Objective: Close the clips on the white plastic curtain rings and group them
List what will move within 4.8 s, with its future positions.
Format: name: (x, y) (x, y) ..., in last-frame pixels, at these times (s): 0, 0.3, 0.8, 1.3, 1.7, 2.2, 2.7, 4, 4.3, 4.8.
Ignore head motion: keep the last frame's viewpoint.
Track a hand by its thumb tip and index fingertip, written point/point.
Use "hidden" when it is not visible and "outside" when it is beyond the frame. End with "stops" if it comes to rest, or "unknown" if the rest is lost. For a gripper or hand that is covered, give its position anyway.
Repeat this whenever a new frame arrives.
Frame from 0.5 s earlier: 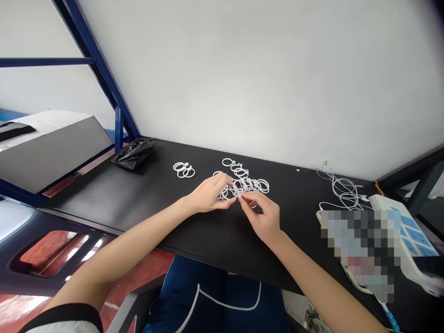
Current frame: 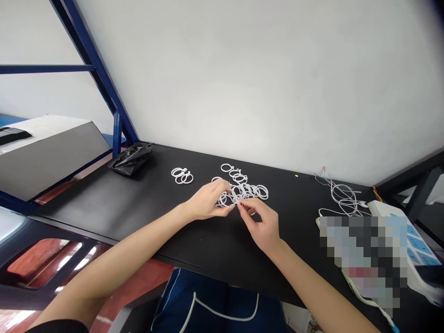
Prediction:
white plastic curtain ring: (228, 199) (229, 198) (233, 200) (229, 198) (229, 199) (229, 199) (229, 205) stops
left hand: (233, 207)/(231, 194) (234, 206)/(233, 194) (237, 211)/(238, 194) (235, 209)/(235, 193) (233, 208)/(235, 193) (234, 210)/(238, 194) (237, 217)/(239, 197) (236, 218)/(238, 200) (237, 217)/(238, 200) (241, 222)/(238, 201)
right hand: (242, 207)/(238, 203) (243, 206)/(239, 203) (246, 205)/(243, 201) (244, 206)/(240, 203) (245, 206)/(241, 202) (244, 207)/(242, 206) (247, 213)/(245, 209) (249, 215)/(244, 212) (247, 213)/(243, 209) (245, 214)/(245, 206)

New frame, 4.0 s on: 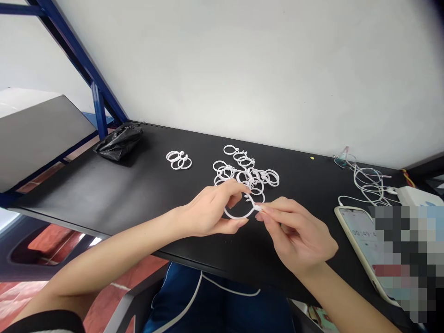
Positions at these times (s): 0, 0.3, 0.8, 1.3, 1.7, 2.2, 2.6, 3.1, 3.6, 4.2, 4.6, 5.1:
white plastic curtain ring: (239, 205) (239, 205) (238, 210) (241, 212) (241, 211) (240, 215) (236, 215) (234, 209) (188, 165) (186, 168) stops
white plastic curtain ring: hidden hidden hidden hidden hidden hidden hidden hidden (222, 186) (222, 186) (227, 188) (232, 193)
left hand: (248, 220)/(250, 195) (249, 218)/(250, 194) (254, 224)/(251, 197) (252, 216)/(249, 201) (251, 214)/(252, 205) (253, 222)/(250, 206) (256, 226)/(248, 204) (248, 214)/(246, 199) (199, 165)/(190, 165) (213, 170)/(213, 162) (228, 190)/(230, 186) (235, 192)/(235, 193)
right hand: (264, 214)/(260, 214) (262, 211)/(259, 209) (258, 212)/(261, 205) (258, 212)/(262, 202) (258, 212)/(263, 200) (260, 212)/(255, 201) (258, 212)/(252, 205) (254, 207)/(248, 205) (245, 205)/(237, 199) (243, 207)/(236, 206) stops

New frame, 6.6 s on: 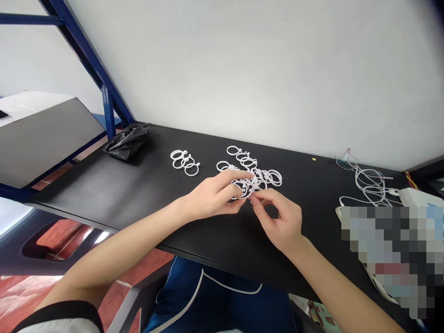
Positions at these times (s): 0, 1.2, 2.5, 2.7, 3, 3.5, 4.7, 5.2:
left hand: (244, 199)/(237, 198) (244, 202)/(246, 199) (253, 211)/(249, 195) (251, 210)/(251, 194) (250, 206)/(253, 192) (250, 202)/(255, 194) (249, 207)/(252, 187) (248, 204)/(248, 189)
right hand: (255, 199)/(251, 201) (257, 198)/(255, 193) (256, 200)/(253, 200) (257, 200)/(254, 199) (256, 201)/(255, 198) (255, 202)/(254, 198) (258, 200)/(256, 192) (259, 200)/(253, 192)

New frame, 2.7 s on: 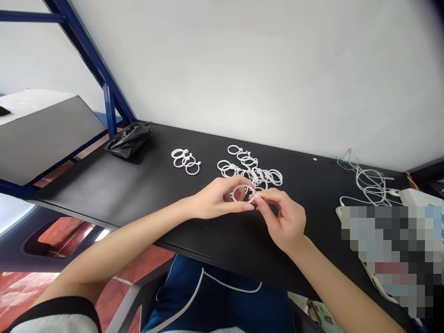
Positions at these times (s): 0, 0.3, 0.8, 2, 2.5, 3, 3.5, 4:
left hand: (252, 209)/(252, 193) (251, 205)/(254, 191) (251, 201)/(256, 193) (251, 205)/(253, 186) (250, 202)/(249, 188) (248, 201)/(246, 186) (246, 200)/(242, 185) (245, 199)/(241, 185)
right hand: (258, 199)/(255, 198) (257, 200)/(256, 197) (256, 201)/(256, 197) (259, 199)/(257, 190) (260, 199)/(254, 191) (258, 199)/(253, 189) stops

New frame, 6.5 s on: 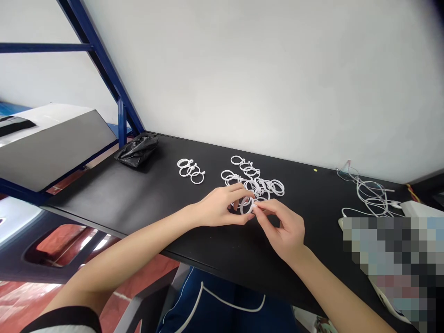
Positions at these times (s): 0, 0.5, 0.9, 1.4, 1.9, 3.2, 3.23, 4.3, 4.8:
white plastic curtain ring: (247, 204) (246, 201) (197, 161) (195, 166) (196, 170) stops
white plastic curtain ring: hidden hidden (234, 183) (234, 183) (234, 183) (243, 195) stops
left hand: (252, 217)/(254, 203) (250, 212)/(246, 195) (203, 163)/(201, 156) (202, 165)/(192, 163) (233, 191)/(234, 179) (245, 200)/(243, 196) (245, 200)/(242, 196) (246, 204)/(252, 188) (246, 203)/(250, 191)
right hand: (257, 210)/(253, 207) (259, 208)/(254, 202) (261, 207)/(254, 207) (263, 207)/(255, 206) (261, 208)/(254, 206) (258, 206)/(257, 194) (257, 206)/(256, 195) (255, 208)/(250, 201) (259, 206)/(253, 199)

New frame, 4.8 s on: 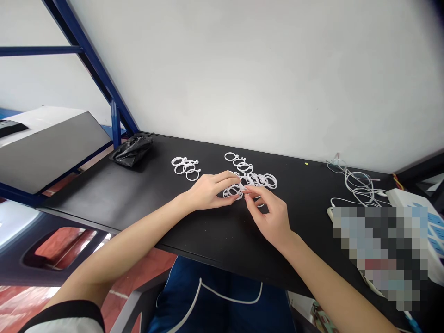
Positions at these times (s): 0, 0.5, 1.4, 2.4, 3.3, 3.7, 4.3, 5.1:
left hand: (237, 195)/(241, 184) (236, 194)/(240, 186) (237, 193)/(242, 186) (239, 199)/(246, 190) (240, 202)/(236, 185) (238, 200)/(233, 187) stops

